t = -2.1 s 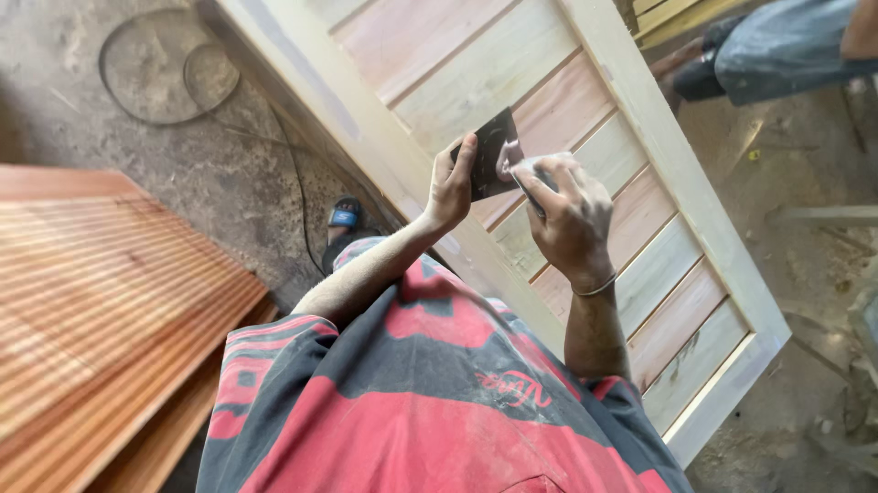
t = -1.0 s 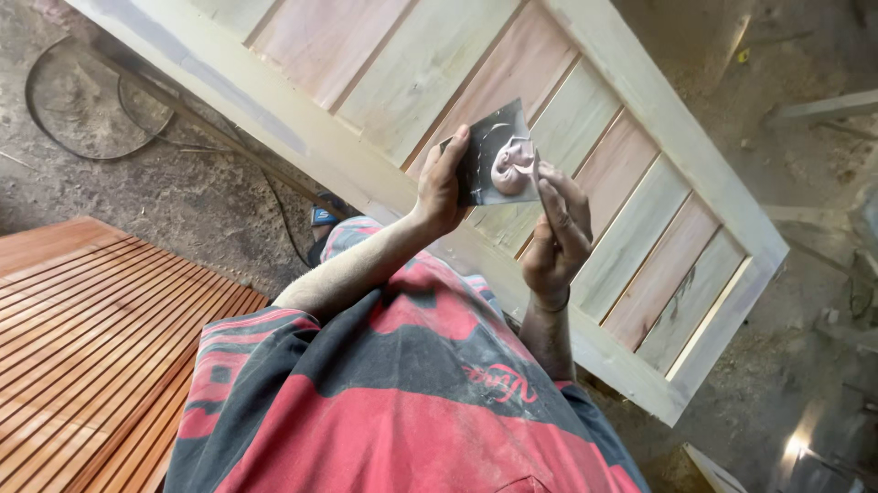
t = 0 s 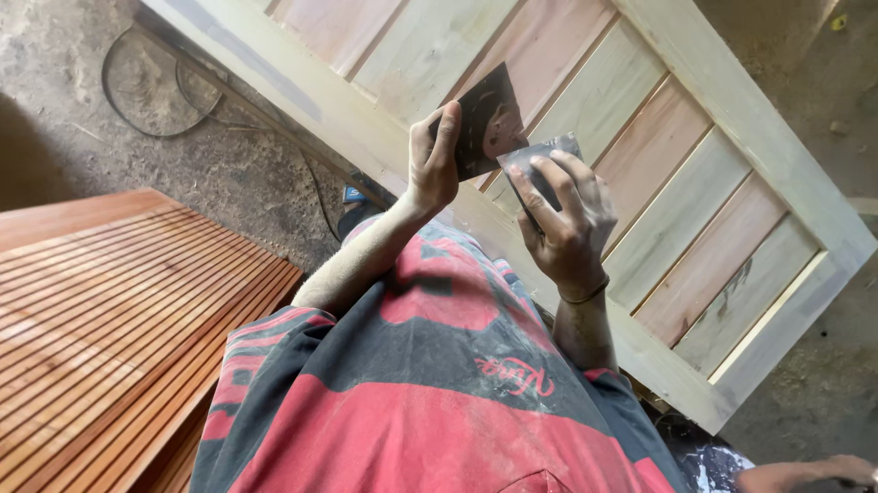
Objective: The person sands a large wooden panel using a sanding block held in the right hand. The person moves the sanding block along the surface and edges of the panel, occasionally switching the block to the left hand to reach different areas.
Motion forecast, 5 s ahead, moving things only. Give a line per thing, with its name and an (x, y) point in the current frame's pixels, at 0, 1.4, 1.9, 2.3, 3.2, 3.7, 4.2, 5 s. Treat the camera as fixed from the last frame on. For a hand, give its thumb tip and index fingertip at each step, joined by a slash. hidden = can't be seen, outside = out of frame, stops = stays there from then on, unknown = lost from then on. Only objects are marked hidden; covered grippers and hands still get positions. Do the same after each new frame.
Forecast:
dark metal plate with pink putty: (484, 123) outside outside outside (31, 65) (15, 72) (46, 52) (60, 54)
small metal putty scraper: (540, 167) outside outside outside outside outside outside outside
left hand: (451, 104)/(472, 130) outside outside outside outside/(3, 53) outside outside/(17, 35) outside/(33, 38)
right hand: (515, 201)/(511, 167) outside outside outside outside outside (267, 9)/(247, 3) (278, 22)/(265, 8)

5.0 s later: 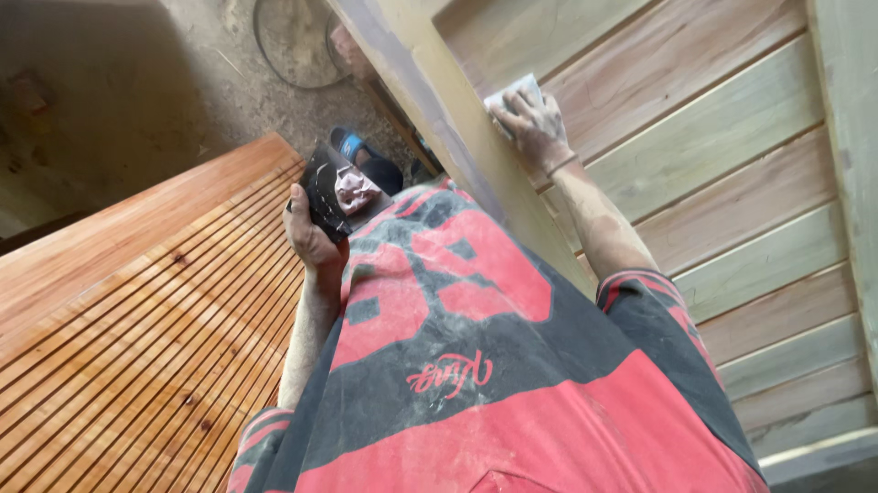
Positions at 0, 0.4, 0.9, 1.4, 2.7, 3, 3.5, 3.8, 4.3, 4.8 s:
dark metal plate with pink putty: (340, 190) (367, 154) (407, 129) (358, 104) (327, 170) (360, 182) (372, 193) (372, 193) (370, 190) (389, 182)
small metal putty scraper: (513, 101) (511, 123) (438, 187) (508, 161) (518, 119) (529, 134) (519, 123) (526, 127) (525, 128) (543, 155)
left hand: (292, 190)/(321, 169) (309, 150)/(335, 132) (359, 121)/(391, 141) (293, 108)/(333, 121) (281, 167)/(317, 161) (317, 181)/(347, 181) (333, 192)/(363, 189) (331, 194)/(361, 188) (329, 191)/(359, 190) (346, 179)/(374, 176)
right hand: (501, 125)/(495, 110) (503, 133)/(503, 109) (414, 217)/(406, 189) (509, 168)/(497, 148) (515, 143)/(505, 126) (526, 161)/(513, 142) (516, 148)/(505, 128) (521, 153)/(511, 133) (523, 154)/(510, 136) (536, 185)/(525, 163)

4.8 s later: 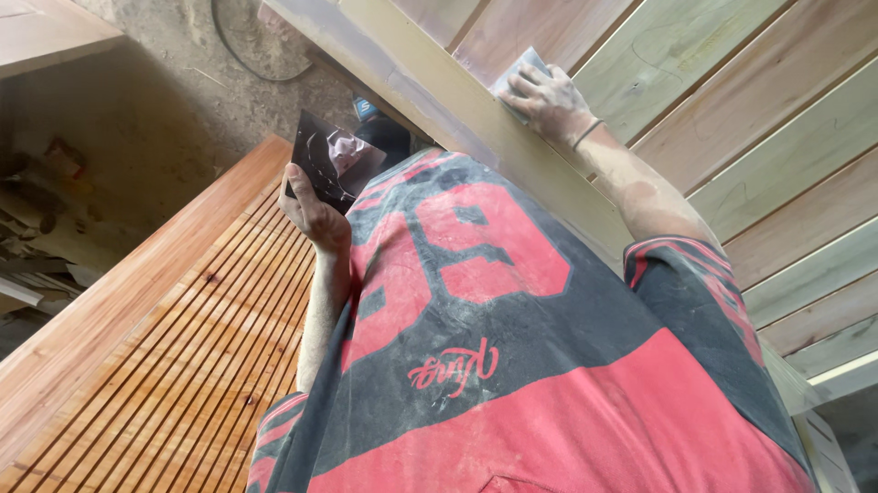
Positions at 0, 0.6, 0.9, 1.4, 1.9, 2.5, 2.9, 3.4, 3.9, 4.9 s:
dark metal plate with pink putty: (336, 159) (350, 153) (350, 147) (371, 145) (374, 137) (428, 136) (456, 161) (553, 171) (635, 179) (407, 154)
small metal putty scraper: (520, 79) (531, 92) (546, 101) (545, 107) (544, 109) (501, 159) (484, 236) (631, 274) (765, 261) (532, 120)
left hand: (286, 168)/(321, 156) (301, 157)/(336, 155) (300, 157)/(336, 150) (310, 137)/(335, 123) (313, 123)/(334, 111) (363, 108)/(391, 104) (406, 122)/(429, 119) (506, 141)/(527, 129) (605, 150)/(643, 131) (359, 150)/(382, 125)
right hand: (521, 116)/(502, 95) (534, 129)/(514, 110) (549, 141)/(529, 120) (548, 143)/(528, 120) (549, 145)/(529, 122) (519, 182)/(509, 142) (486, 266)/(466, 243) (626, 302)/(663, 287) (732, 277)/(729, 260) (534, 135)/(530, 123)

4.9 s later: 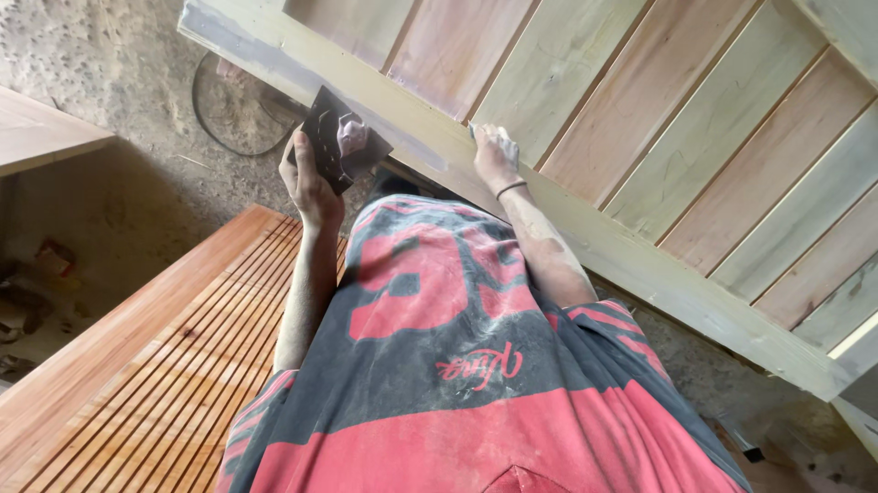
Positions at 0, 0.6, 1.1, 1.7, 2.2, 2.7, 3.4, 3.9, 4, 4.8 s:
dark metal plate with pink putty: (343, 140) (326, 187) (365, 222) (376, 217) (389, 207) (402, 197) (418, 203) (472, 155) (483, 155) (419, 82)
small metal putty scraper: (475, 131) (483, 123) (503, 125) (494, 119) (505, 128) (506, 122) (505, 127) (548, 152) (546, 167) (489, 136)
left hand: (296, 137)/(317, 118) (282, 195)/(305, 177) (324, 232)/(344, 209) (335, 228)/(356, 209) (349, 217)/(369, 201) (362, 207)/(382, 192) (381, 205)/(395, 190) (432, 161)/(451, 148) (450, 156)/(466, 146) (372, 82)/(389, 107)
right hand: (480, 144)/(474, 135) (489, 133)/(472, 132) (510, 148)/(488, 144) (504, 145)/(485, 136) (512, 152)/(492, 143) (514, 153)/(495, 141) (517, 154)/(495, 146) (552, 178)/(539, 158) (543, 198)/(534, 171) (502, 148)/(496, 133)

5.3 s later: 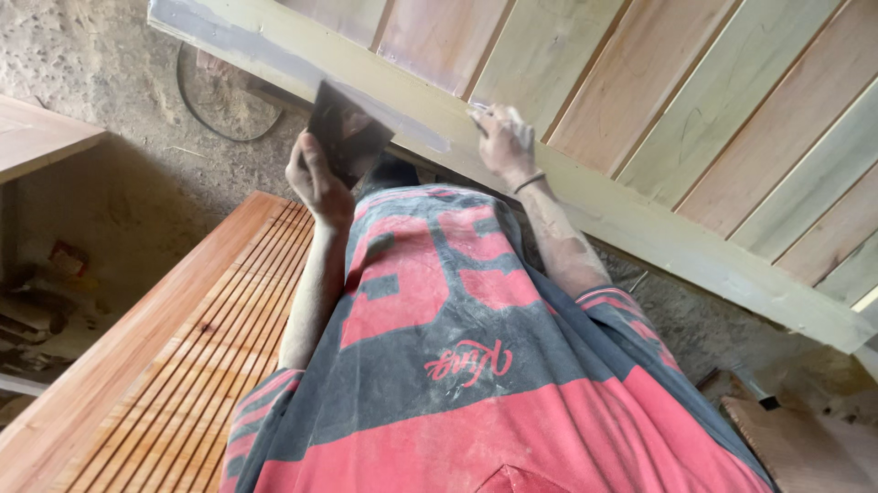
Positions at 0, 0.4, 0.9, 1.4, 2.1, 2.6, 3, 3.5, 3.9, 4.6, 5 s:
dark metal plate with pink putty: (347, 131) (357, 178) (425, 203) (450, 198) (450, 183) (448, 171) (441, 186) (510, 258) (525, 289) (543, 279) (552, 276)
small metal putty scraper: (480, 118) (484, 88) (517, 100) (549, 118) (572, 137) (559, 154) (569, 148) (576, 136) (572, 138) (597, 142) (623, 158)
left hand: (304, 140)/(335, 134) (319, 196)/(344, 180) (393, 219)/(415, 203) (418, 210)/(436, 194) (413, 194)/(433, 179) (413, 171)/(432, 171) (406, 189)/(427, 188) (480, 271)/(493, 254) (505, 312)/(511, 288) (519, 301)/(529, 281) (527, 294)/(538, 276)
right hand: (482, 124)/(472, 113) (492, 108)/(475, 100) (527, 127)/(506, 118) (559, 149)/(538, 137) (582, 141)/(562, 133) (561, 167)/(557, 139) (578, 153)/(564, 142) (577, 155)/(563, 146) (583, 154)/(575, 152) (600, 167)/(589, 160) (630, 176)/(613, 174)

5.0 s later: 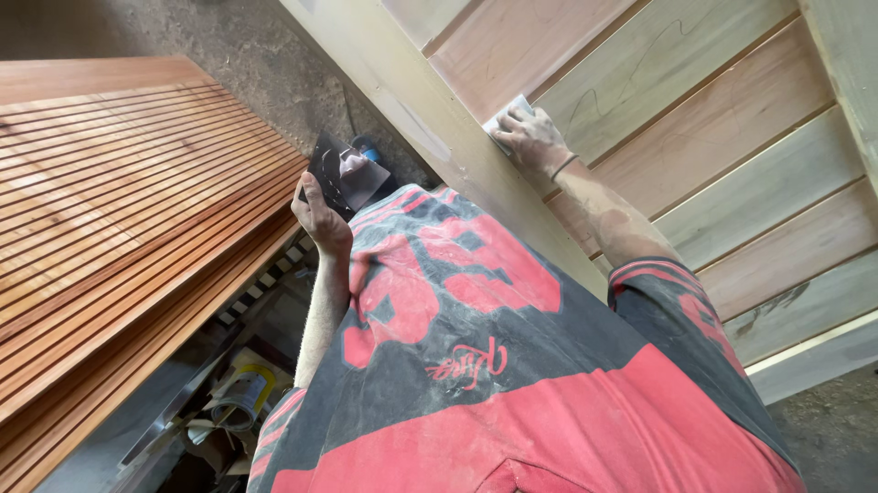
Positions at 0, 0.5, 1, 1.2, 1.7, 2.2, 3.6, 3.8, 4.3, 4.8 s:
dark metal plate with pink putty: (347, 174) (347, 170) (325, 153) (313, 156) (330, 155) (354, 155) (353, 159) (356, 120) (285, 155) (273, 182)
small metal putty scraper: (509, 120) (511, 124) (507, 118) (511, 114) (510, 114) (509, 122) (407, 194) (449, 188) (504, 143) (510, 147)
left hand: (303, 175)/(333, 168) (307, 171)/(335, 157) (278, 153)/(309, 149) (267, 153)/(302, 157) (282, 153)/(315, 151) (301, 141)/(329, 128) (329, 132)/(366, 131) (297, 101)/(336, 100) (232, 139)/(272, 136) (225, 173)/(258, 164)
right hand: (511, 144)/(494, 134) (514, 149)/(494, 136) (511, 147)/(492, 131) (511, 139)/(497, 131) (506, 135)/(498, 124) (520, 130)/(493, 108) (384, 231)/(375, 209) (464, 206)/(446, 191) (503, 152)/(503, 142) (522, 147)/(513, 134)

